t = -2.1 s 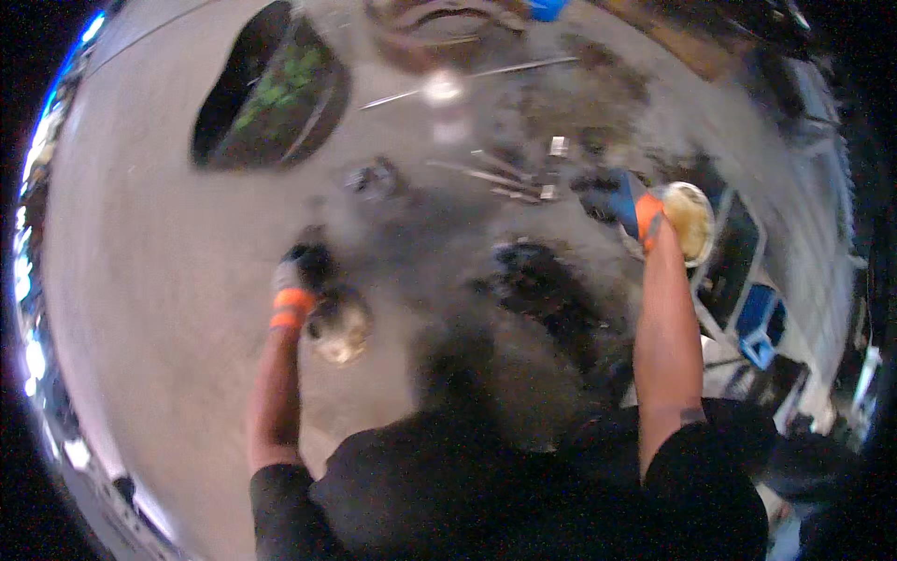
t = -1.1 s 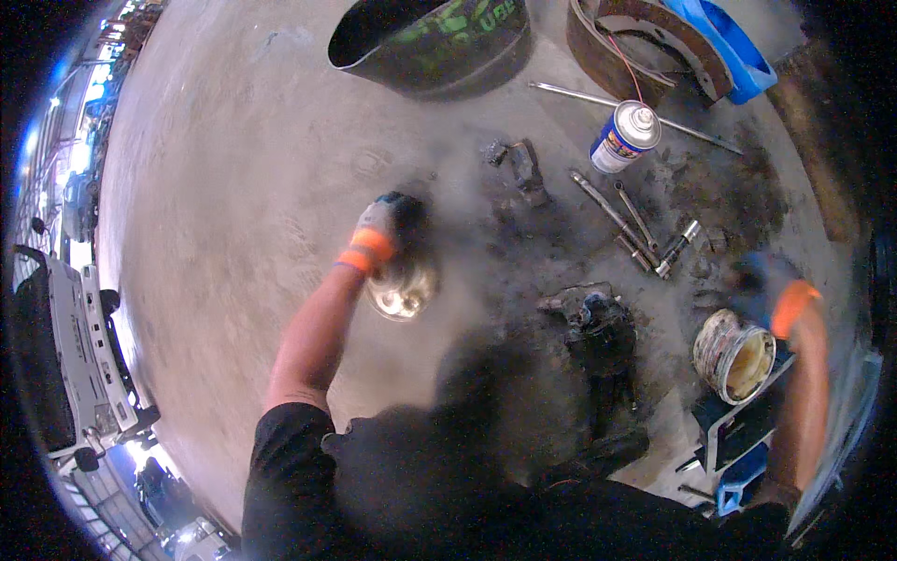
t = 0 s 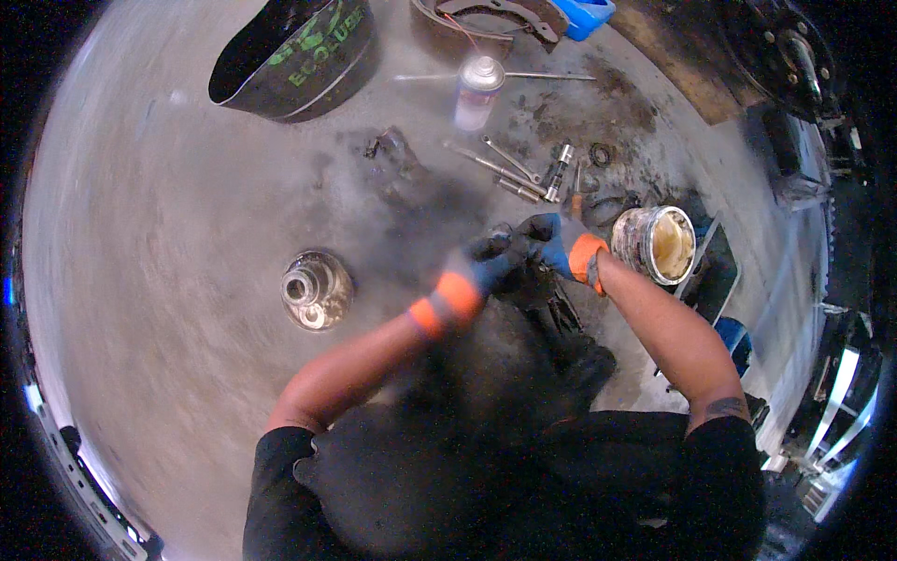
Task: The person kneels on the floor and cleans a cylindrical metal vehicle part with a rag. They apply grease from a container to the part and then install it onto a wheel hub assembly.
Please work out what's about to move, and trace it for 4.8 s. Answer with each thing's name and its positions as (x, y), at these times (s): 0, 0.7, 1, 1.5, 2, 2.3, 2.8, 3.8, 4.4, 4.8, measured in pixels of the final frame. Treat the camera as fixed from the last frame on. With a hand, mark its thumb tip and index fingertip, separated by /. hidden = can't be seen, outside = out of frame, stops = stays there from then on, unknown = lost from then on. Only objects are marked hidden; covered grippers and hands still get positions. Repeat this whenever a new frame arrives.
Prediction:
cylindrical metal bearing sleeve: (516, 247) (505, 272) (471, 275) (449, 262) (437, 260) (444, 262) (448, 270) (473, 272) (487, 286) (465, 286)
left hand: (513, 251)/(518, 245) (514, 293)/(507, 264) (483, 301)/(478, 266) (457, 289)/(440, 231) (449, 287)/(435, 225) (451, 290)/(440, 227) (452, 295)/(444, 230) (460, 296)/(456, 246) (496, 323)/(496, 275) (450, 289)/(466, 267)
right hand: (516, 249)/(510, 242) (526, 297)/(518, 283) (514, 284)/(505, 262) (479, 253)/(474, 232) (479, 294)/(458, 267) (484, 295)/(463, 267) (480, 300)/(462, 272) (478, 299)/(470, 239) (466, 314)/(470, 223) (494, 297)/(460, 240)

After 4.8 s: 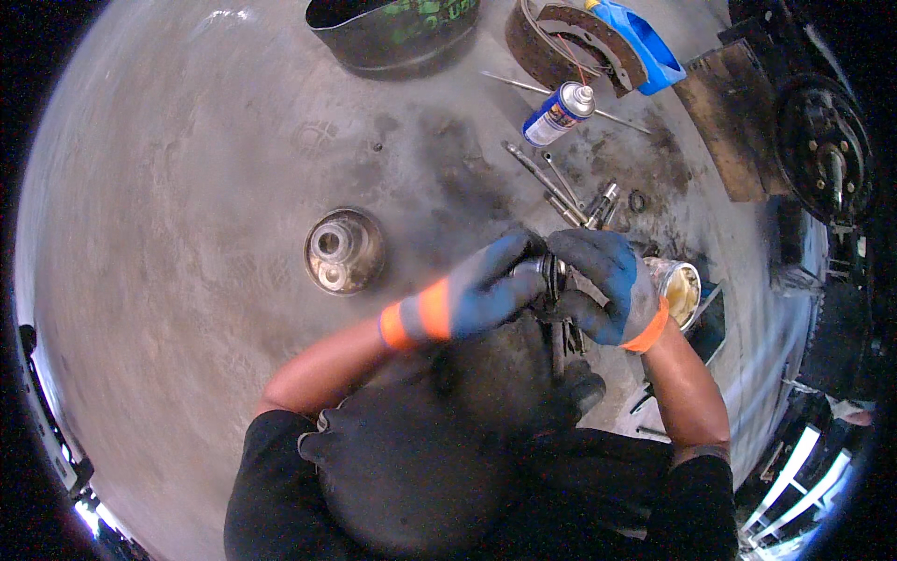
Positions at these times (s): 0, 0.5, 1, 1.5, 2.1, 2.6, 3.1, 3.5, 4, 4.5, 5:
cylindrical metal bearing sleeve: (547, 280) (548, 275) (529, 270) (505, 275) (517, 263) (505, 272) (428, 261) (393, 243) (402, 229) (478, 256) (500, 273)
left hand: (541, 279)/(548, 264) (542, 267)/(536, 243) (518, 307)/(526, 259) (510, 295)/(520, 280) (501, 247)/(513, 248) (508, 260)/(519, 257) (438, 279)/(434, 260) (406, 253)/(394, 222) (414, 246)/(406, 215) (484, 282)/(485, 258) (504, 268)/(510, 260)
right hand: (564, 297)/(557, 239) (557, 247)/(550, 250) (549, 286)/(539, 237) (525, 294)/(518, 246) (529, 271)/(530, 237) (520, 270)/(524, 240) (466, 166)/(473, 152) (457, 143)/(450, 142) (475, 154)/(490, 134) (500, 259)/(500, 233) (519, 282)/(524, 254)

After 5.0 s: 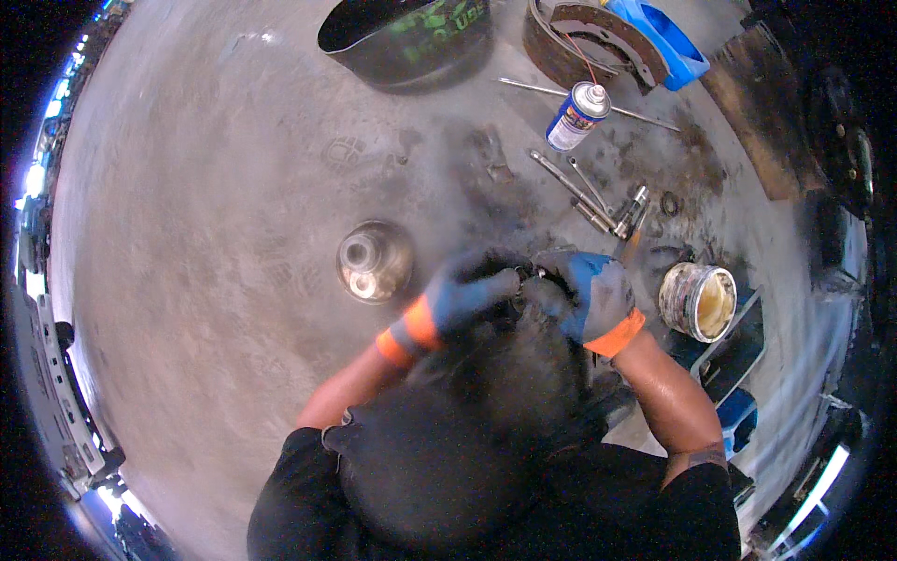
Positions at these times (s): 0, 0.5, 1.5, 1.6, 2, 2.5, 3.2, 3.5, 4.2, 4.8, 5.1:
cylindrical metal bearing sleeve: (513, 283) (505, 278) (489, 279) (485, 276) (483, 282) (495, 274) (488, 274) (483, 273) (488, 278) (492, 282) (500, 279)
left hand: (515, 278)/(525, 269) (512, 276)/(518, 253) (487, 273)/(498, 253) (482, 272)/(492, 259) (482, 273)/(494, 261) (485, 279)/(491, 258) (486, 277)/(491, 256) (489, 281)/(493, 257) (495, 288)/(495, 258) (501, 295)/(507, 258) (498, 294)/(503, 258)
right hand: (532, 292)/(537, 264) (526, 281)/(539, 265) (515, 295)/(515, 263) (511, 290)/(517, 258) (483, 287)/(512, 265) (492, 297)/(495, 266) (514, 279)/(526, 251) (510, 282)/(519, 253) (513, 289)/(520, 255) (517, 287)/(521, 263) (520, 284)/(522, 262)

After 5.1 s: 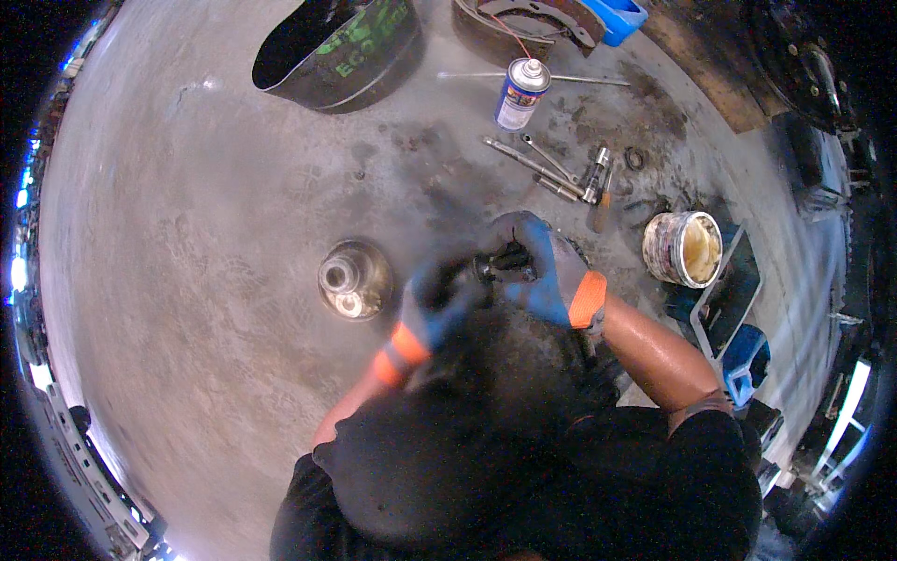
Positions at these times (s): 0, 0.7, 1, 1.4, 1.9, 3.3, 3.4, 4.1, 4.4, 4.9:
cylindrical metal bearing sleeve: (474, 272) (464, 278) (466, 287) (470, 284) (461, 276) (443, 278) (443, 279) (463, 298) (465, 289) (499, 359)
orange-handled screwdriver: (607, 196) (607, 196) (607, 196) (607, 196) (607, 196) (498, 292) (498, 293) (552, 245) (539, 289) (551, 335)
left hand: (475, 287)/(473, 251) (472, 286)/(469, 251) (483, 300)/(472, 257) (491, 301)/(480, 257) (472, 290)/(467, 260) (466, 307)/(451, 259) (465, 309)/(452, 264) (501, 352)/(492, 300) (504, 338)/(505, 271) (503, 415)/(514, 387)
right hand: (493, 273)/(491, 251) (485, 275)/(485, 259) (486, 266)/(491, 287) (487, 269)/(489, 275) (496, 252)/(495, 239) (523, 301)/(516, 266) (524, 299)/(516, 264) (559, 267)/(552, 240) (561, 301)/(540, 274) (553, 317)/(527, 298)

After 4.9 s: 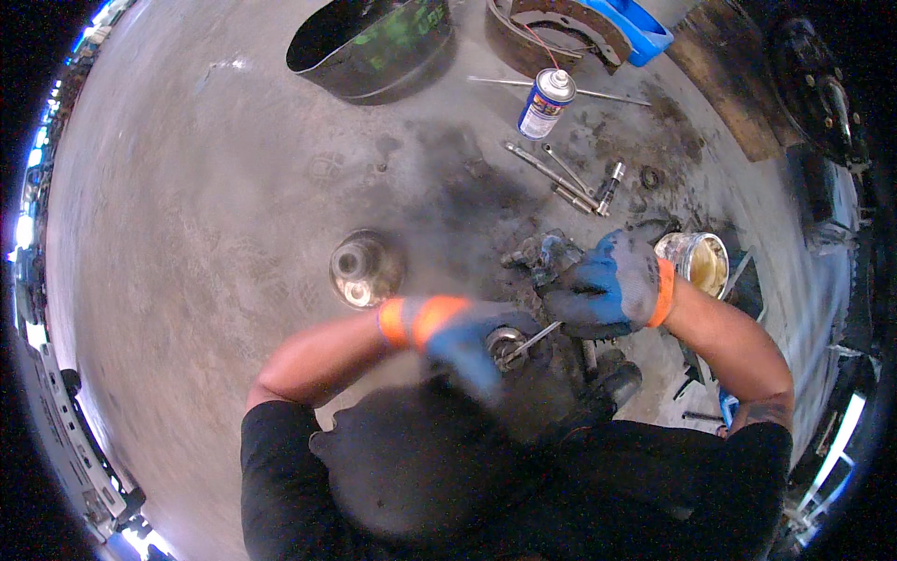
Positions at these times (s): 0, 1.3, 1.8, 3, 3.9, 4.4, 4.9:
cylindrical metal bearing sleeve: (506, 348) (474, 220) (494, 248) (503, 242) (481, 239) (496, 269) (488, 286)
orange-handled screwdriver: (559, 324) (520, 277) (548, 286) (546, 287) (540, 281) (555, 271) (563, 286)
left hand: (505, 403)/(517, 378) (495, 236)/(476, 196) (518, 293)/(524, 222) (522, 276)/(500, 205) (506, 278)/(490, 215) (524, 298)/(523, 249) (515, 276)/(535, 249)
right hand: (561, 316)/(538, 292) (528, 300)/(518, 275) (561, 314)/(559, 296) (562, 308)/(549, 273) (559, 299)/(546, 280) (531, 275)/(530, 258) (529, 278)/(521, 260)

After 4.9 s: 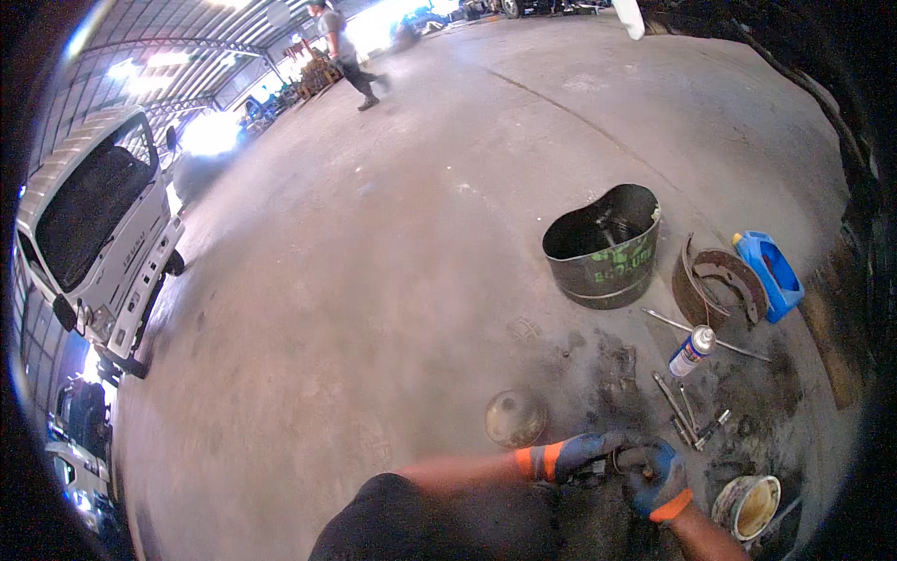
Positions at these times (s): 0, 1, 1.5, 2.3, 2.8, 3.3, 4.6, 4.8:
cylindrical metal bearing sleeve: (600, 460) (613, 445) (608, 442) (604, 483) (605, 434) (612, 436) (615, 449) (613, 444)
orange-handled screwdriver: (646, 470) (646, 460) (627, 464) (659, 453) (622, 478) (626, 467) (613, 475) (612, 473)
left hand: (620, 459)/(638, 449) (615, 450)/(630, 432) (602, 439)/(617, 424) (603, 479)/(623, 468) (602, 449)/(607, 426) (613, 451)/(622, 419) (611, 441)/(623, 435) (609, 432)/(623, 427)
right hand: (627, 464)/(628, 452) (629, 460)/(632, 439) (628, 477)/(631, 464) (660, 460)/(657, 438) (620, 492)/(612, 482) (622, 479)/(619, 481) (600, 496)/(606, 491) (599, 495)/(606, 490)

